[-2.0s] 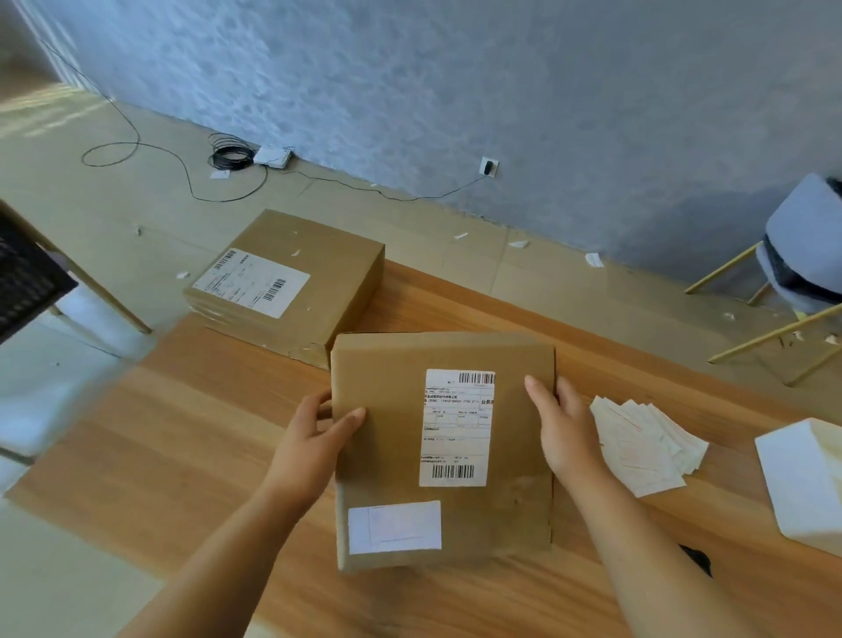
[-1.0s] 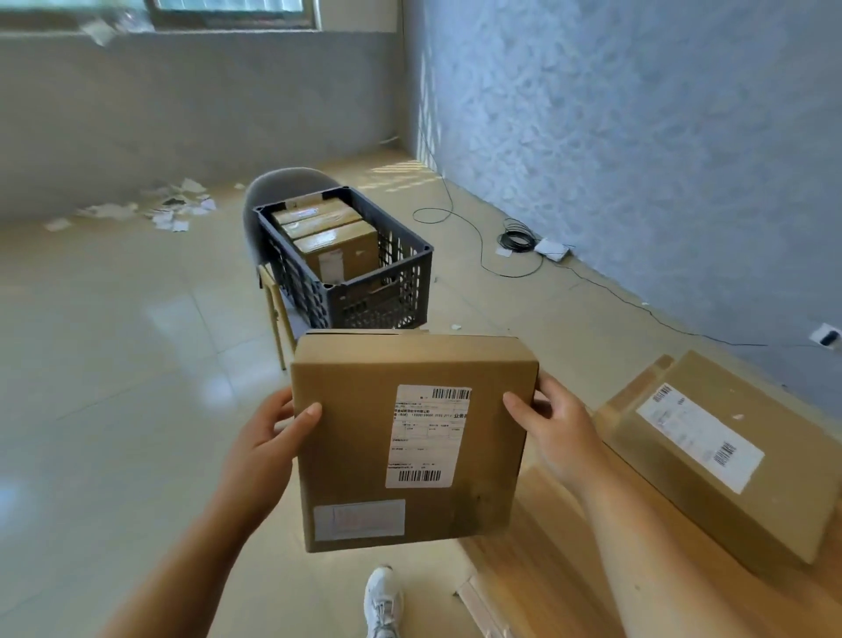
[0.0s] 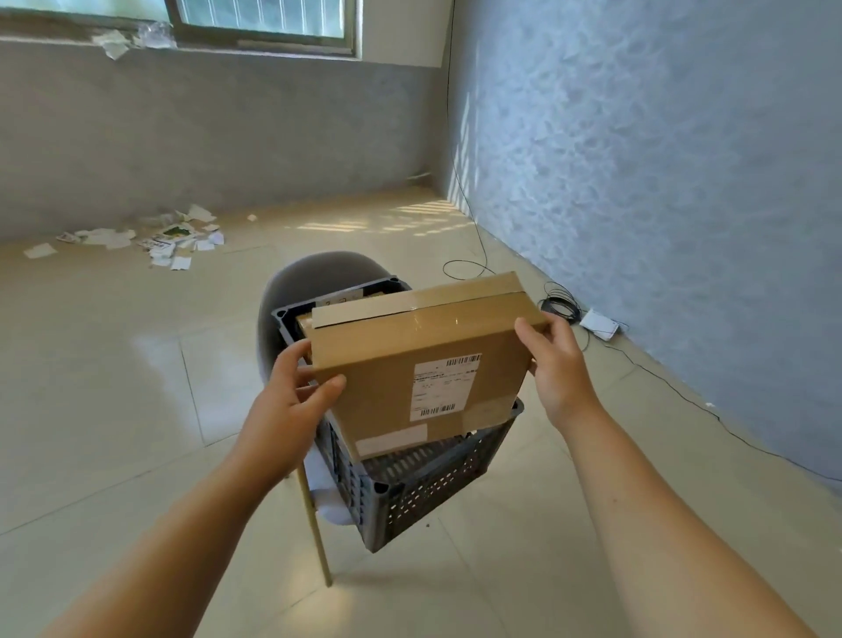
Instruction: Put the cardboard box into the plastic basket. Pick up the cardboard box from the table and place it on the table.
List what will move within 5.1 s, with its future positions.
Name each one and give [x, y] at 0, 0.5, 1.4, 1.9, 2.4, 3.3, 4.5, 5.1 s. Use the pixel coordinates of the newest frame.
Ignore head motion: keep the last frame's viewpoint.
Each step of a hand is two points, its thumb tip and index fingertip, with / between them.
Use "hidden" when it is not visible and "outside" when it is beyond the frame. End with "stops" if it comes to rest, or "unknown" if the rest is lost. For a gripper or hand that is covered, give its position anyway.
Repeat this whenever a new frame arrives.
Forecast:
cardboard box with central shipping label: [424, 364] [404, 371] [405, 386] [404, 384] [403, 403] hidden hidden hidden
left hand: [341, 370]/[323, 334] [360, 411]/[339, 376] [369, 408]/[348, 403] [366, 395]/[354, 388] [456, 490]/[446, 477] outside outside unknown
right hand: [516, 318]/[517, 314] [462, 352]/[463, 345] [445, 380]/[453, 372] [457, 375]/[465, 371] [559, 561]/[580, 551] unknown

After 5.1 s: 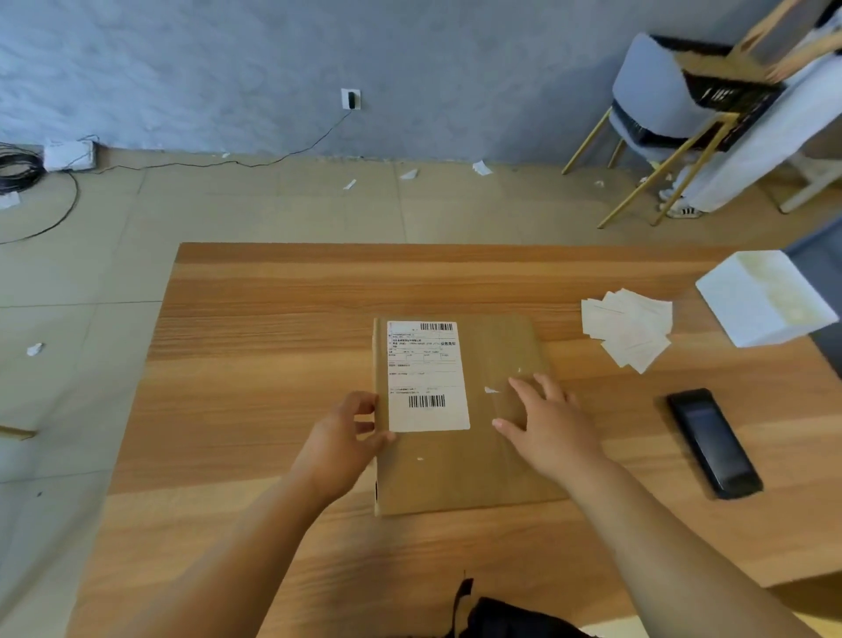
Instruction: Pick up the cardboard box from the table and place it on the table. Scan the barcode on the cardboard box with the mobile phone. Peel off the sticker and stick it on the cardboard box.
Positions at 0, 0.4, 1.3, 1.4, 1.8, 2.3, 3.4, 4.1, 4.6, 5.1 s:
cardboard box with corner shipping label: [464, 413] [491, 416] stops
black mobile phone: [713, 442] [713, 442] [706, 441] [701, 441] [662, 403] [613, 434] [705, 482] [710, 455] [709, 447] [709, 447]
left hand: [392, 430]/[384, 402] [445, 418]/[435, 408] [600, 430]/[562, 398] [585, 430]/[563, 397] [521, 455]/[514, 432] [434, 478]/[422, 466] [550, 459]/[535, 431] [591, 419]/[567, 386] [563, 373]/[532, 339] [566, 371]/[532, 344]
right hand: [495, 414]/[512, 372] [569, 398]/[563, 382] [675, 448]/[725, 417] [671, 450]/[716, 425] [638, 435]/[658, 379] [617, 465]/[612, 407] [667, 493]/[704, 462] [656, 435]/[704, 423] [648, 341]/[652, 337] [652, 340]/[661, 323]

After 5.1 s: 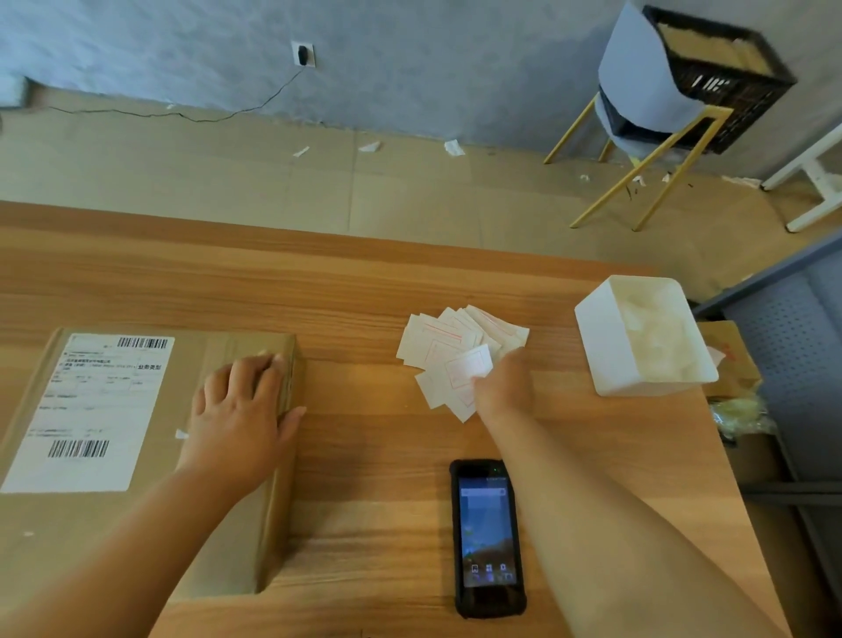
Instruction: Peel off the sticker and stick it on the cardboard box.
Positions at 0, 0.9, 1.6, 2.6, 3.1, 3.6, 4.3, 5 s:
white sticker with red print: [463, 368] [212, 426] [111, 474] [108, 466] [49, 478] [7, 530] [344, 480] [669, 478]
translucent sticker backing paper: hidden hidden hidden hidden hidden hidden [202, 494] [575, 384]
left hand: [302, 411]/[273, 368] [121, 456]/[130, 473] outside [2, 516]/outside [0, 514]/outside [28, 538]/[20, 568] [142, 470]/[140, 485] [557, 402]/[562, 408]
right hand: [483, 375]/[504, 355] [230, 430]/[233, 416] [144, 459]/[196, 409] [145, 449]/[190, 400] [143, 472]/[146, 480] [49, 527]/[21, 551] [405, 471]/[388, 484] [696, 455]/[691, 472]

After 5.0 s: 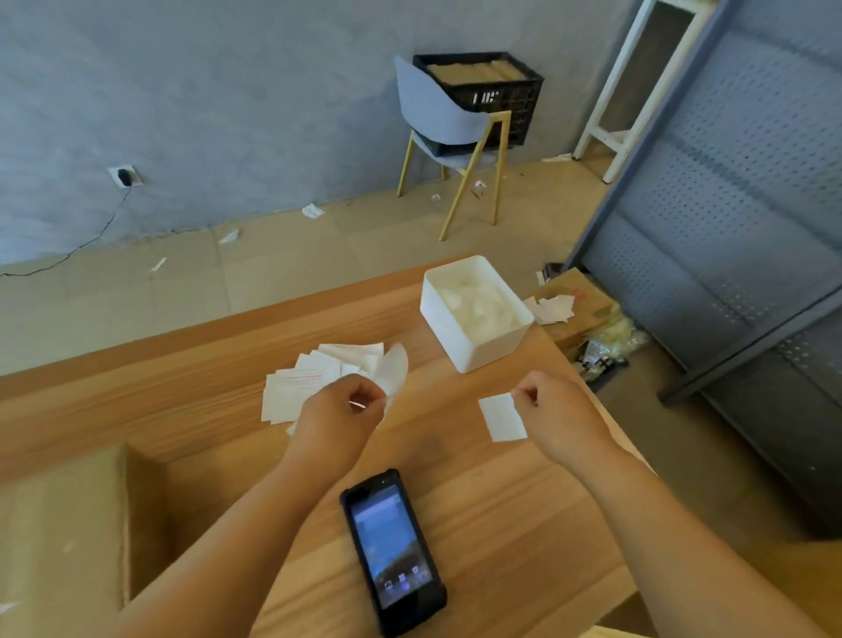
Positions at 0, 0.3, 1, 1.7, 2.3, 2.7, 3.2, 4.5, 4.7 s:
white sticker with red print: [501, 417] [537, 359] [528, 356] [257, 485] outside outside outside outside outside
translucent sticker backing paper: [389, 374] [465, 294] [492, 296] hidden hidden hidden hidden hidden hidden
left hand: [384, 396]/[386, 399] [459, 303]/[465, 303] [472, 299]/[479, 302] [254, 503]/[255, 468] outside outside outside outside outside
right hand: [515, 388]/[514, 403] [546, 334]/[557, 350] [535, 336]/[542, 351] [255, 466]/[224, 479] outside outside outside outside outside

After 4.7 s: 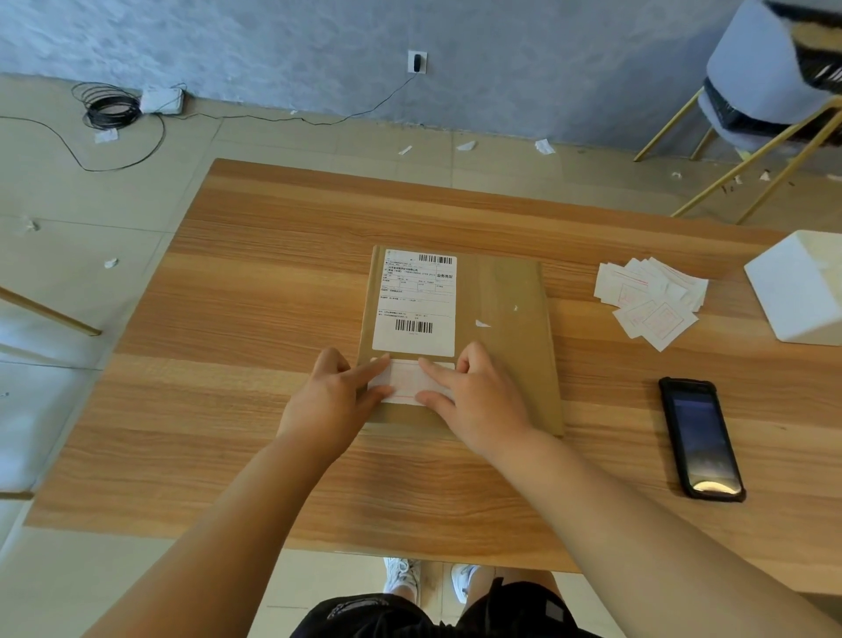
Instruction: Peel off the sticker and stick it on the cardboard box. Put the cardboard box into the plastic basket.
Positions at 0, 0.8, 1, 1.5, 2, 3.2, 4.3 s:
cardboard box with corner shipping label: [458, 339] [458, 339] [453, 347] [453, 352] [218, 345] outside outside
white sticker with red print: [409, 381] [409, 384] [405, 389] [411, 408] [201, 466] outside outside
left hand: [387, 384]/[380, 352] [372, 320]/[363, 322] [381, 291]/[359, 295] [371, 306]/[369, 297] [67, 393]/outside outside outside
right hand: [416, 390]/[421, 348] [536, 318]/[544, 314] [532, 283]/[554, 281] [513, 273]/[511, 280] [321, 243]/[300, 203] outside outside

